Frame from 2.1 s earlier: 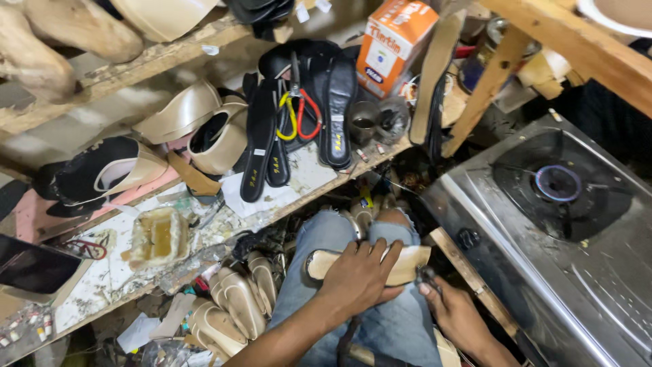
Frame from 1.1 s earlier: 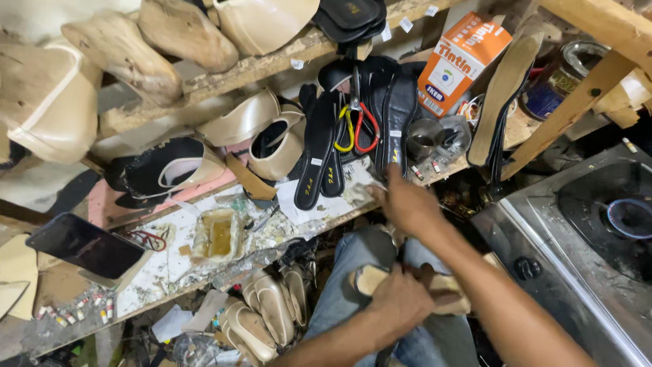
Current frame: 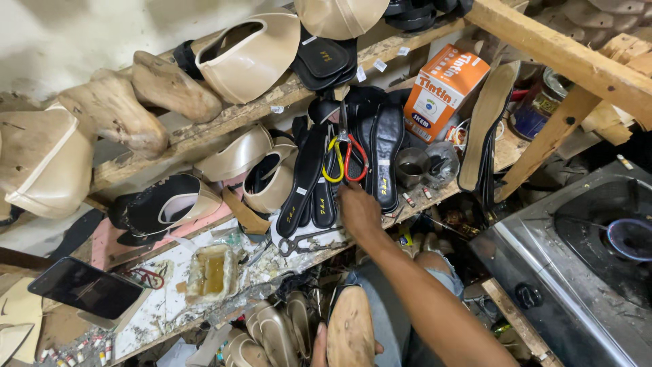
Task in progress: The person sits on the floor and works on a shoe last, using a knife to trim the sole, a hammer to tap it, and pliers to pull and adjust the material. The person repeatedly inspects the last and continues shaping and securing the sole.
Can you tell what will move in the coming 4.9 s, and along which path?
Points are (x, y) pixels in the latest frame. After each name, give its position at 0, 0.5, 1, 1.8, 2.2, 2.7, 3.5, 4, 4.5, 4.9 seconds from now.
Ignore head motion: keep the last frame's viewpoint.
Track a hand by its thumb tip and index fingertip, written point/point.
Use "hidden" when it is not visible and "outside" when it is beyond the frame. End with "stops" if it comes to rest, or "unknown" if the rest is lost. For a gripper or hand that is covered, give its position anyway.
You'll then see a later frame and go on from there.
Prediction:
wooden shoe last with sole: (349, 330) (351, 329) (365, 328) (434, 311) (435, 310) (433, 346) (437, 344) (447, 356) (445, 359) (446, 363)
left hand: (317, 319)/(360, 305) (321, 318)/(362, 306) (345, 298)/(397, 321) (474, 340)/(466, 279) (480, 339)/(467, 283) (470, 352)/(488, 326) (494, 356)/(495, 347) (498, 365)/(496, 356) (499, 366)/(495, 358) outside/(493, 348)
right hand: (346, 203)/(341, 195) (353, 189)/(349, 189) (430, 253)/(428, 235) (491, 318)/(483, 310) (484, 315)/(487, 311) (491, 354)/(486, 348) outside/(490, 322) outside outside outside

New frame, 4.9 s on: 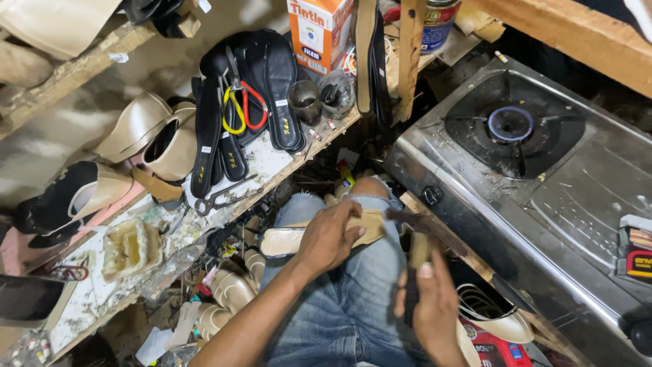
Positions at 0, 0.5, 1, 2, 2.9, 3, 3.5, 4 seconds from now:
wooden shoe last with sole: (322, 236) (324, 239) (323, 240) (300, 195) (303, 205) (301, 198) (274, 184) (270, 180)
hammer with black grip: (418, 260) (408, 261) (406, 268) (313, 327) stops
left hand: (363, 230)/(357, 213) (364, 234)/(358, 212) (359, 227)/(358, 212) (250, 166)/(301, 157) (279, 168)/(299, 157) (272, 163)/(289, 151) (234, 142)/(270, 144) (225, 141)/(263, 139)
right hand: (425, 266)/(423, 240) (421, 272)/(415, 244) (409, 278)/(405, 250) (332, 299)/(349, 237) (323, 247)/(327, 212) (322, 242)/(325, 209) (321, 234)/(306, 205) (300, 236)/(314, 195)

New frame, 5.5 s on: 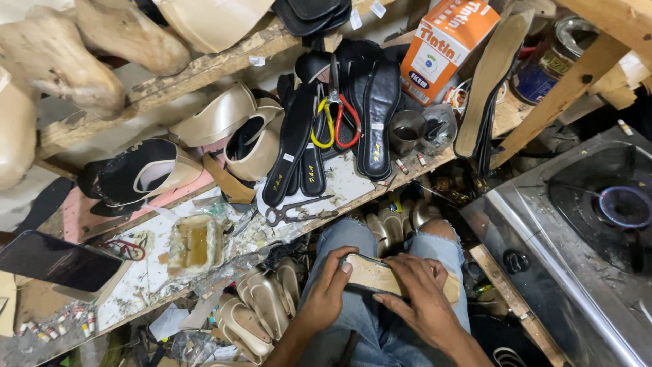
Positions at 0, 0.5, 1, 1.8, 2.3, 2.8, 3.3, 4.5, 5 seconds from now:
wooden shoe last with sole: (392, 279) (397, 277) (396, 283) (383, 263) (361, 255) (353, 281) (310, 290) (391, 275) (391, 285)
left hand: (345, 265)/(355, 253) (351, 257)/(352, 250) (358, 270)/(366, 252) (367, 237)/(385, 226) (332, 210)/(345, 199) (330, 238)/(324, 207) (308, 264)/(312, 238) (384, 311)/(392, 276) (378, 298)/(367, 262)
right hand: (377, 300)/(387, 258) (374, 290)/(377, 255) (457, 293)/(453, 278) (410, 311)/(399, 272) (379, 355)/(407, 283) (382, 361)/(375, 314) (307, 144)/(318, 128) (298, 204)/(298, 196) (297, 228)/(285, 197)

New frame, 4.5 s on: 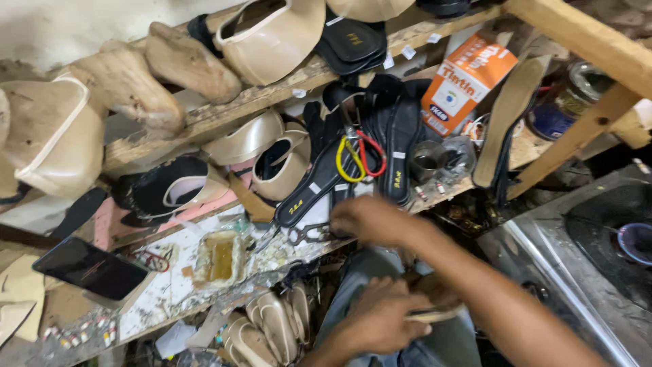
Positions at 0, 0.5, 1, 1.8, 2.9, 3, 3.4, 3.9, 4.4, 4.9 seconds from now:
wooden shoe last with sole: (418, 304) (419, 314) (415, 312) (459, 336) (442, 340) (439, 339) (429, 328) (441, 335) (459, 345) (467, 339)
metal pincer pliers: (314, 233) (310, 230) (333, 172) (470, 331) outside outside (469, 355) outside outside outside
left hand: (411, 340)/(418, 305) (407, 327)/(394, 288) (386, 290)/(388, 282) (463, 323)/(464, 308) outside/(457, 307) outside/(446, 307) (432, 366)/(441, 298) (430, 363)/(459, 303) outside/(499, 348) outside/(503, 334)
right hand: (330, 227)/(330, 220) (327, 250)/(317, 220) (339, 180)/(334, 168) (484, 356)/(493, 354) outside outside outside/(497, 361) outside outside outside

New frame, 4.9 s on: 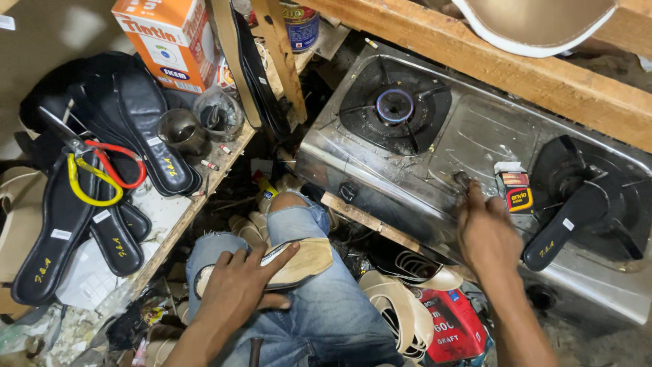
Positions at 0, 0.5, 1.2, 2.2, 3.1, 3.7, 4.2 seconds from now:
wooden shoe last with sole: (275, 265) (273, 244) (253, 257) (261, 259) (253, 264) (263, 251) (270, 250)
metal pincer pliers: (466, 190) (476, 196) (478, 205) (478, 205) (478, 205) (438, 186) (444, 177)
left hand: (285, 303)/(298, 241) (284, 281)/(265, 231) (221, 246)/(259, 234) (236, 296)/(212, 253) (208, 275)/(192, 265) (219, 259)/(210, 248) (228, 258)/(217, 248)
right hand: (461, 206)/(474, 184) (478, 220)/(483, 188) (292, 318)/(291, 266) (249, 290)/(228, 250) (229, 299)/(218, 259) (426, 173)/(427, 168) (433, 164)/(430, 157)

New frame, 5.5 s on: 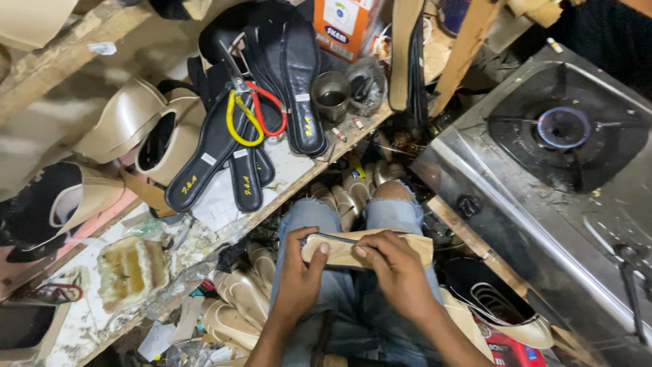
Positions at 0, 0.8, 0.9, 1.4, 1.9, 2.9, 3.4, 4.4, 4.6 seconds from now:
wooden shoe last with sole: (367, 250) (342, 254) (341, 256) (346, 270) (357, 283) (364, 288) stops
hammer with black grip: (332, 357) (332, 357) (332, 357) (332, 357) (332, 357) (366, 300) (363, 302) (354, 304) (353, 311)
left hand: (323, 246)/(314, 231) (300, 251)/(292, 234) (301, 253)/(293, 236) (293, 263)/(295, 249) (326, 278)/(327, 261) (327, 282)/(325, 272) (329, 280)/(316, 263) (318, 267)/(321, 256) (316, 266)/(319, 255)
right hand: (364, 251)/(361, 245) (322, 253)/(320, 243) (321, 259)/(318, 244) (325, 295)/(330, 257) (332, 299)/(354, 242) (366, 330)/(366, 288) (373, 327)/(378, 282) (363, 333)/(348, 293) (357, 338)/(342, 294)

